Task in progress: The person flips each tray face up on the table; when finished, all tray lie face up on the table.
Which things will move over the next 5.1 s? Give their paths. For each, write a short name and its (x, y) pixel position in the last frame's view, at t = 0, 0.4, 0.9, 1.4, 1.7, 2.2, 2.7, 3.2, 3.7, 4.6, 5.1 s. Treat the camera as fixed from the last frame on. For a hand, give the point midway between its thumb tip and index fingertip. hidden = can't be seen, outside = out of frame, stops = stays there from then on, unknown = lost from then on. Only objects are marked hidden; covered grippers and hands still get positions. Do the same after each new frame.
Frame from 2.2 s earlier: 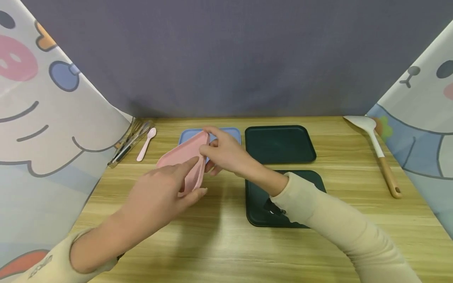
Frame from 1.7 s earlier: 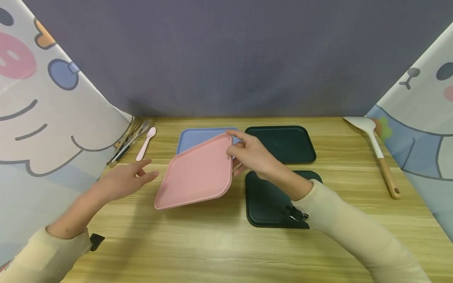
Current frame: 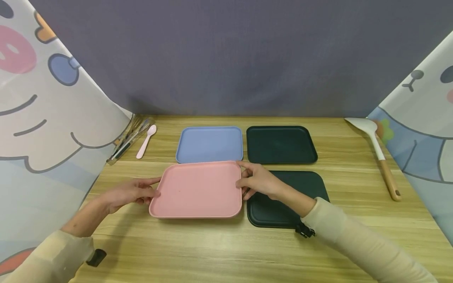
dark green tray: (282, 204) (282, 204) (282, 204) (282, 204) (282, 204) (282, 204) (282, 204) (282, 204) (282, 204) (291, 195) (290, 194)
left hand: (156, 188) (157, 191) (159, 192) (161, 191) (162, 192) (162, 193) (162, 193) (165, 182) (239, 206) (250, 215) (250, 216)
right hand: (235, 174) (235, 182) (235, 182) (234, 183) (235, 182) (236, 180) (236, 181) (244, 171) (306, 170) (322, 180) (324, 182)

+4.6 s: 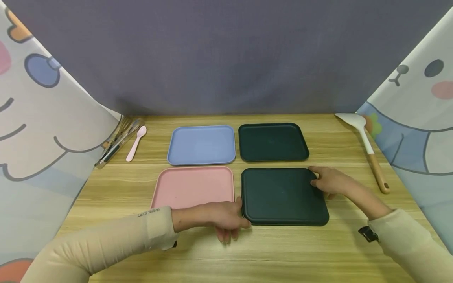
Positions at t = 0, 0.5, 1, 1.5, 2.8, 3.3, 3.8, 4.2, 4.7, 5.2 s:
dark green tray: (284, 196) (283, 195) (284, 198) (283, 193) (281, 175) (266, 172) (264, 170) (269, 175) (269, 172) (288, 165)
left hand: (244, 214) (245, 216) (245, 218) (246, 205) (262, 162) (253, 151) (263, 149) (271, 153) (286, 159) (254, 171)
right hand: (314, 177) (316, 178) (316, 179) (316, 177) (314, 175) (307, 166) (296, 121) (273, 120) (279, 123) (329, 126)

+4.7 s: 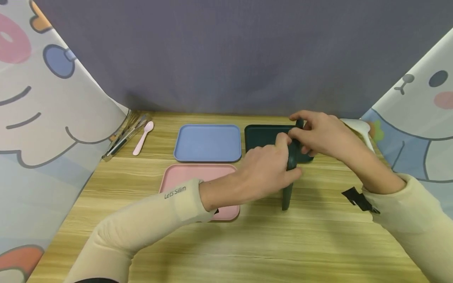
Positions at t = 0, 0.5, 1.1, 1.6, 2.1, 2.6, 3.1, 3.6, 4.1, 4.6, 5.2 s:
dark green tray: (291, 167) (305, 163) (309, 167) (306, 170) (299, 180) (295, 189) (291, 190) stops
left hand: (297, 159) (263, 169) (253, 169) (250, 171) (248, 175) (248, 183) (246, 184) (250, 187) (251, 192) (252, 200) (249, 189)
right hand: (290, 124) (339, 128) (351, 135) (354, 145) (345, 160) (335, 172) (332, 176) (327, 182) stops

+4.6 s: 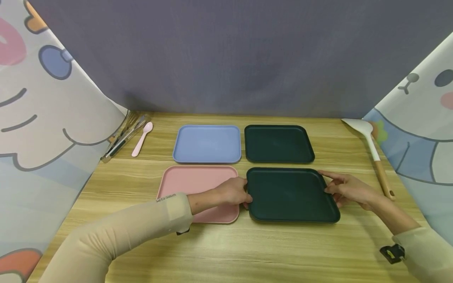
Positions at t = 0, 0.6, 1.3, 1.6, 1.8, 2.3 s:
left hand: (251, 202) (249, 192) stops

